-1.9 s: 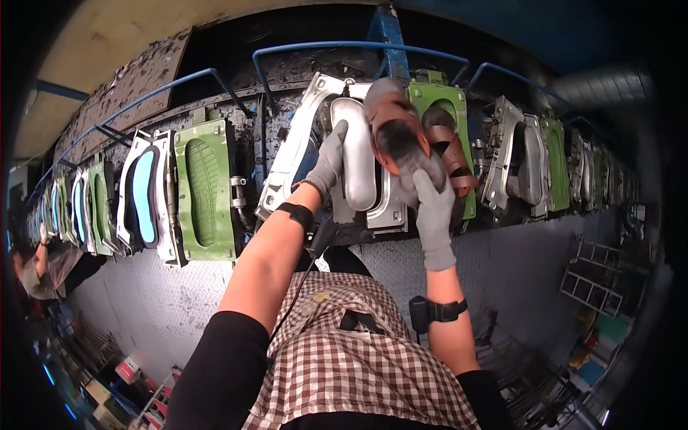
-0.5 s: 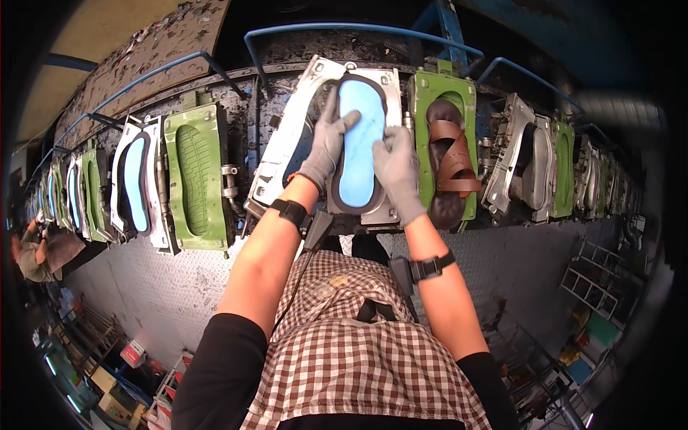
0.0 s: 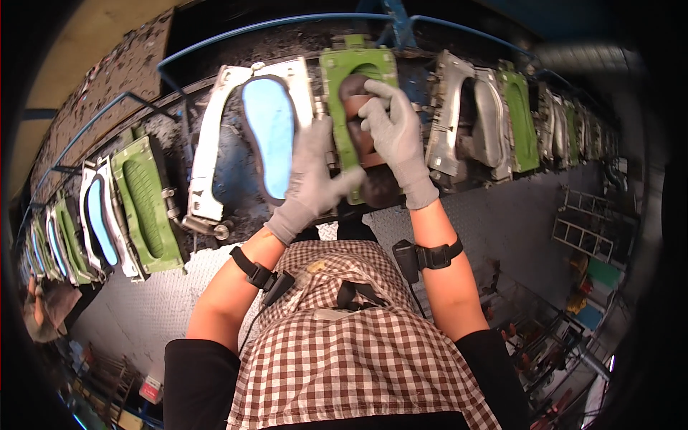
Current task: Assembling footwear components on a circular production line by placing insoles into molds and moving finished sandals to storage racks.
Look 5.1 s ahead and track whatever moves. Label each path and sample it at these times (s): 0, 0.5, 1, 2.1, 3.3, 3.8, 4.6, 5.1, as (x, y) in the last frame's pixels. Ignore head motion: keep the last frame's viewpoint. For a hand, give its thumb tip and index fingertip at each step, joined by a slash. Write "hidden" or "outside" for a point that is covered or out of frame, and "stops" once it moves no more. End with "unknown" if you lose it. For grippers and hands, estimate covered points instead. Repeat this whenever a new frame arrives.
brown sandal with blue insole: (368, 138) (504, 125) (549, 124) (498, 143) hidden hidden hidden (466, 128)
brown sandal with blue insole: hidden hidden hidden hidden (595, 355) (595, 355) (606, 324) (592, 169)
brown sandal with blue insole: hidden hidden hidden hidden (581, 370) (581, 370) (601, 261) (594, 183)
brown sandal with blue insole: hidden hidden hidden hidden (591, 366) (574, 380) (579, 383) (594, 231)
brown sandal with blue insole: hidden hidden hidden hidden (584, 375) (561, 395) (573, 400) (604, 233)
silver metal shoe last: hidden (500, 126) (469, 124) hidden hidden hidden hidden hidden
left hand: (354, 169)/(322, 117) (470, 134)/(471, 90) (479, 112)/(465, 112) (470, 130)/(457, 125) (562, 98)/(553, 80) (608, 324)/(612, 323) (608, 314)/(608, 315) (590, 178)/(585, 175)
right hand: (369, 102)/(368, 87) (482, 160)/(480, 141) (533, 127)/(532, 118) (479, 142)/(478, 128) (592, 310)/(592, 314) (568, 381)/(556, 395) (566, 392)/(562, 395) (589, 237)/(588, 238)

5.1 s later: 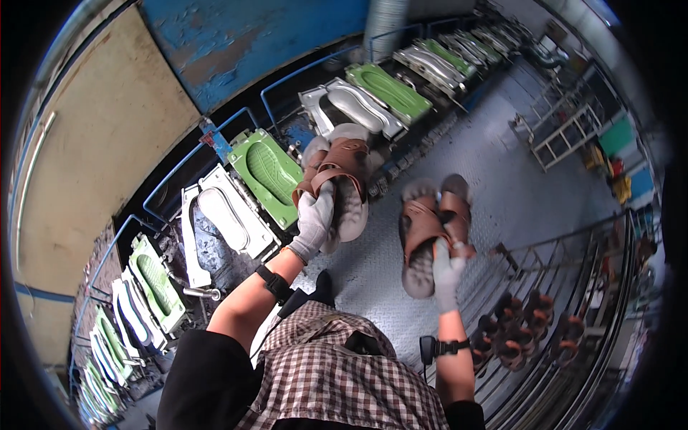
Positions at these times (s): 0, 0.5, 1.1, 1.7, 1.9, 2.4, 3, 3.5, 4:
brown sandal with blue insole: (314, 177) (340, 104) (292, 148) (224, 167) (212, 182) (227, 234) (227, 237) (228, 216) (232, 217)
brown sandal with blue insole: (346, 181) (363, 91) stops
brown sandal with blue insole: (420, 236) (391, 89) (382, 88) stops
brown sandal with blue insole: (456, 215) (412, 75) (403, 93) stops
silver metal shoe last: (224, 219) (224, 219) (224, 219) (241, 220) (241, 232) hidden hidden hidden hidden
left hand: (328, 186)/(328, 189) (365, 107)/(352, 115) (293, 181)/(296, 172) (214, 206)/(228, 208) (215, 219)/(229, 219) (225, 267)/(241, 253) (213, 224)/(210, 220) (224, 210)/(205, 213) (212, 304)/(215, 288)
right hand: (439, 244)/(442, 243) (411, 94)/(419, 93) (327, 170)/(323, 165) (246, 177)/(245, 163) (237, 203)/(223, 189) (247, 270)/(238, 263) (241, 237)/(246, 229) (242, 210)/(239, 199) (215, 219)/(213, 221)

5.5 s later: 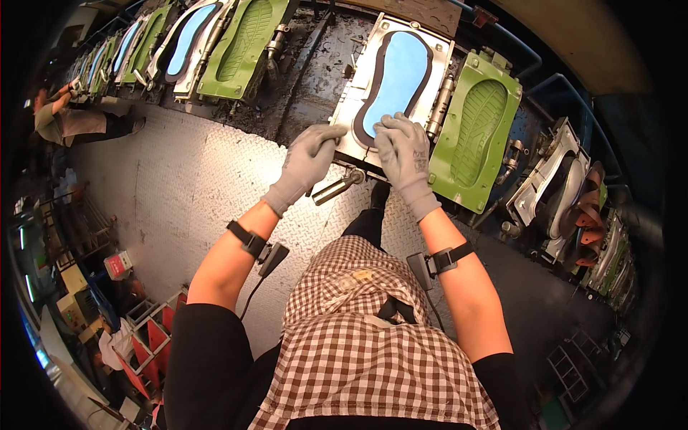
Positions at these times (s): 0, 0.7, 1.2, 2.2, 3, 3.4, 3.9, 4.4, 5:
brown sandal with blue insole: (588, 204) (588, 204) (588, 204) (588, 204) (588, 204) (588, 204) (588, 204) (578, 219) (599, 175)
silver metal shoe last: (565, 199) (565, 199) (565, 199) (565, 199) (565, 199) (565, 199) (565, 199) (565, 199) (548, 212)
hinged silver mold frame: (357, 86) (358, 86) (371, 100) (359, 76) (365, 75) (365, 84) (353, 73) stops
left hand: (332, 141)/(341, 133) (360, 162)/(371, 176) (340, 64)/(344, 73) (323, 227)/(330, 223) (375, 120)/(379, 113) (347, 190)/(352, 205) (311, 145)/(304, 143) (558, 197)/(545, 173) (553, 201)/(545, 188)
right hand: (376, 138)/(380, 132) (369, 130)/(383, 132) (401, 47)/(408, 40) (389, 148)/(389, 113) (389, 125)/(391, 122) (384, 145)/(388, 139) (533, 183)/(539, 180) (571, 240)/(567, 236) (573, 187)/(572, 179)

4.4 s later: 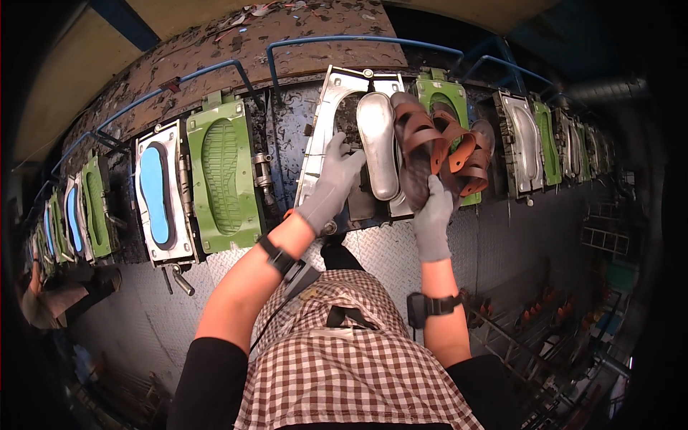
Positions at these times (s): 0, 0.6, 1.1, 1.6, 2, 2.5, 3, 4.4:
brown sandal with blue insole: (417, 148) (401, 83) (367, 160) (368, 163) (377, 162) (380, 140) (390, 144) (390, 144)
brown sandal with blue insole: (451, 145) (451, 145) (451, 145) (451, 145) (451, 145) (451, 145) (488, 133) (557, 115)
brown sandal with blue insole: (476, 161) (476, 161) (476, 161) (476, 161) (476, 161) (476, 161) (536, 164) (569, 155)
silver metal shoe last: (378, 145) (371, 171) hidden hidden hidden hidden hidden hidden
silver metal shoe last: (525, 145) (525, 145) (525, 145) (525, 145) (525, 145) (525, 145) hidden (513, 152)
left hand: (364, 151)/(344, 136) (373, 154)/(364, 146) (376, 237)/(367, 219) (360, 183)/(334, 174) (375, 141)/(353, 122) (387, 145)/(348, 119) (472, 138)/(467, 128) (508, 132)/(503, 136)
right hand: (431, 174)/(428, 171) (377, 124)/(372, 118) (361, 213)/(354, 205) (376, 170)/(378, 150) (383, 165)/(392, 152) (424, 163)/(428, 135) (550, 175)/(554, 159) (551, 131)/(555, 120)

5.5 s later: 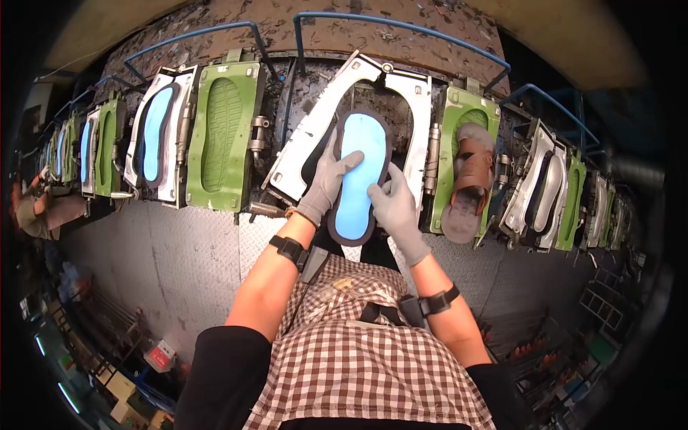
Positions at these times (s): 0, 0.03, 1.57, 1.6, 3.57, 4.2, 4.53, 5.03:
brown sandal with blue insole: (359, 177) (361, 179) (387, 146) (387, 146) (387, 146) (380, 157) (390, 144) (390, 144)
brown sandal with blue insole: (469, 183) (469, 183) (469, 183) (469, 183) (469, 183) (469, 183) (469, 183) (583, 207)
hinged silver mold frame: (306, 134) (306, 134) (357, 166) (360, 167) (354, 154) (344, 154) (360, 140) (360, 140)
left hand: (364, 155)/(346, 129) (364, 156)/(345, 128) (362, 246)/(378, 238) (362, 249)/(379, 239) (306, 218)/(304, 208) (334, 149)/(332, 154) (431, 191)/(423, 157) (548, 213)/(540, 188)
right hand: (374, 189)/(390, 166) (373, 190)/(390, 166) (386, 171)/(380, 143) (390, 191)/(383, 161) (393, 103)/(397, 84) (364, 102)/(365, 91) (467, 141)/(474, 118) (564, 227)/(566, 218)

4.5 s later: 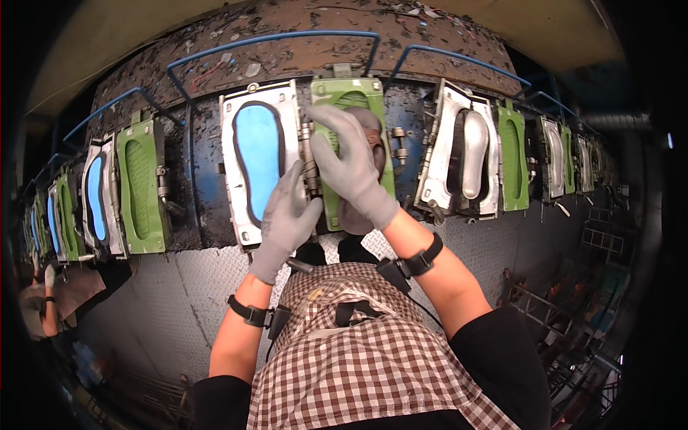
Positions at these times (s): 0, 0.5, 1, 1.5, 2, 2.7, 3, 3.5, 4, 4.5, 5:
brown sandal with blue insole: (365, 156) (483, 154) (494, 116) (460, 127) (444, 161) (455, 166) (464, 156) (462, 160) (481, 158) (480, 154) (483, 165)
silver metal shoe last: (473, 153) (473, 153) (460, 164) (452, 185) hidden hidden hidden hidden hidden hidden hidden
hinged silver mold frame: (437, 148) (437, 148) (437, 148) (437, 148) (437, 148) (437, 148) (437, 148) (437, 148) (459, 166) (446, 161) (446, 161)
left hand: (312, 197)/(297, 166) (475, 179)/(459, 154) (463, 156)/(457, 148) (459, 224)/(445, 213) (456, 214)/(449, 204) (464, 143)/(453, 143) (471, 137)/(447, 121) (448, 220)/(452, 200) (477, 245)/(480, 239) (464, 194)/(473, 182) (469, 214)/(469, 205)
right hand: (318, 137)/(316, 112) (501, 188)/(503, 177) (504, 141)/(507, 127) (464, 161)/(455, 152) (462, 211)/(457, 201) (472, 163)/(475, 159) (479, 150)/(478, 147) (453, 143)/(448, 138) (474, 154)/(475, 138) (479, 193)/(477, 185) (478, 199)/(476, 194)

